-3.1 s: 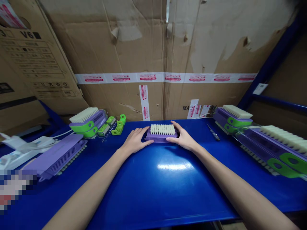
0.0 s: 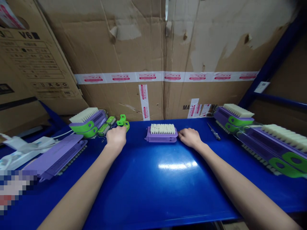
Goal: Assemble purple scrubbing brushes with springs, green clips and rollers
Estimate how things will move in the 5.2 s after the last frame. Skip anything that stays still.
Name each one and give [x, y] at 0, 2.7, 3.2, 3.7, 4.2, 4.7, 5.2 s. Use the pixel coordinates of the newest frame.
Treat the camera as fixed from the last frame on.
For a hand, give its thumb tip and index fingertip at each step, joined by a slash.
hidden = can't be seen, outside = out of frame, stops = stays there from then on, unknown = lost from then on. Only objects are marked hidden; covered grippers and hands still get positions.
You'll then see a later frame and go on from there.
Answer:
green U-shaped clip: [123, 125] [139, 126] [138, 126] [139, 123] [146, 118] [167, 127] [172, 130]
left hand: [120, 134]/[123, 134] [130, 134]/[134, 131] [131, 133]/[134, 131] [133, 131]/[135, 129] [144, 127]/[142, 126] [161, 140]/[163, 136] [156, 136]/[150, 137]

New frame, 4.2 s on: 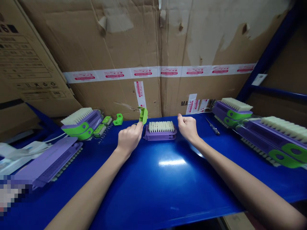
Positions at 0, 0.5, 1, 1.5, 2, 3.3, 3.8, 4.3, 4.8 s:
green U-shaped clip: [143, 116] [166, 125] [171, 127] [175, 128] [172, 129] [174, 131] [172, 129] stops
left hand: [142, 126]/[140, 125] [160, 138]/[162, 134] [155, 134]/[148, 135] [158, 138]/[151, 121] [159, 140]/[148, 121] [156, 140]/[144, 121] [156, 139]/[143, 119] [158, 140]/[146, 120] [164, 141]/[156, 120]
right hand: [179, 115]/[184, 128] [165, 125]/[170, 110] unknown

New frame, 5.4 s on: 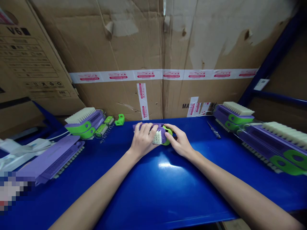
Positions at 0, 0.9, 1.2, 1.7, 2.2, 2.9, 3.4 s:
purple scrubbing brush: [153, 135] [154, 136] [154, 137] [155, 137] [156, 136] [157, 135] [161, 131]
green U-shaped clip: [167, 136] [168, 135] [169, 137] [168, 133] [169, 130] [170, 129] hidden
left hand: [159, 138]/[157, 126] [161, 139]/[162, 127] [164, 143]/[163, 130] [165, 143]/[165, 130] [164, 141]/[166, 127] [165, 140]/[167, 127] [151, 130]/[152, 127]
right hand: [166, 133]/[163, 125] [168, 132]/[164, 124] [170, 131]/[165, 125] [171, 131]/[167, 125] [169, 130]/[166, 123] [169, 129]/[166, 122] [175, 124]/[172, 124]

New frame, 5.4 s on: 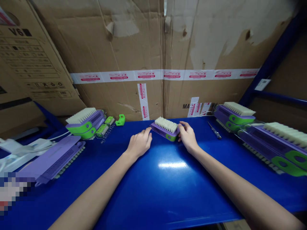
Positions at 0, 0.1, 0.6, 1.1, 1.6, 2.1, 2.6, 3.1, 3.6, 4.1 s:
purple scrubbing brush: [165, 129] [162, 132] [161, 131] [162, 133] [158, 130] stops
green U-shaped clip: [171, 137] [165, 141] [159, 142] [158, 144] [150, 139] hidden hidden hidden hidden hidden
left hand: [150, 134]/[151, 128] [151, 134]/[150, 127] [162, 144]/[158, 128] [165, 149]/[157, 131] [150, 139]/[151, 125] [152, 139]/[158, 130] [153, 139]/[158, 127] stops
right hand: [180, 123]/[179, 121] [181, 123]/[178, 122] [178, 124]/[177, 122] [175, 125]/[176, 119] [174, 127]/[174, 120] [171, 132]/[169, 123] [171, 133]/[169, 122] [170, 135]/[167, 122] [167, 138]/[167, 120] [170, 133]/[170, 119]

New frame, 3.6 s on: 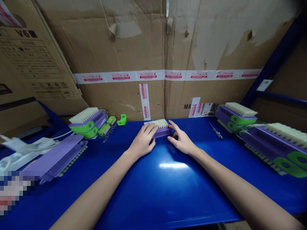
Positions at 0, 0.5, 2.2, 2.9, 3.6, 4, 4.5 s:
flat green slotted plate: [104, 129] [104, 129] [104, 129] hidden hidden [119, 122] [130, 129]
white roller in clear holder: [105, 132] [105, 132] [105, 132] hidden hidden hidden [131, 133]
left hand: [153, 139]/[159, 126] [154, 138]/[159, 125] [129, 122]/[129, 127] [108, 125]/[106, 126] [106, 129]/[105, 131] [119, 127]/[119, 128] [132, 127]/[126, 128]
right hand: [169, 138]/[168, 120] [172, 133]/[172, 119] [178, 127]/[178, 121] stops

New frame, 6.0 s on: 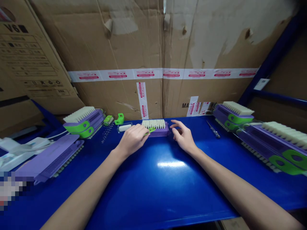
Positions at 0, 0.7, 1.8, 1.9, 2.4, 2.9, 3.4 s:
flat green slotted plate: [151, 130] [155, 139] stops
metal coil spring: [106, 134] [106, 134] hidden hidden [112, 117] [144, 127] [180, 128]
left hand: [149, 134]/[148, 135] [154, 141]/[155, 136] [110, 130]/[108, 127] [110, 129]/[109, 126] [108, 119]/[106, 118] [146, 129]/[146, 128] [157, 140]/[157, 133]
right hand: [173, 129]/[170, 122] [168, 134]/[165, 122] [169, 132]/[169, 118] [169, 132]/[169, 118] [169, 132]/[169, 118] [166, 131]/[166, 123] [167, 127]/[163, 128]

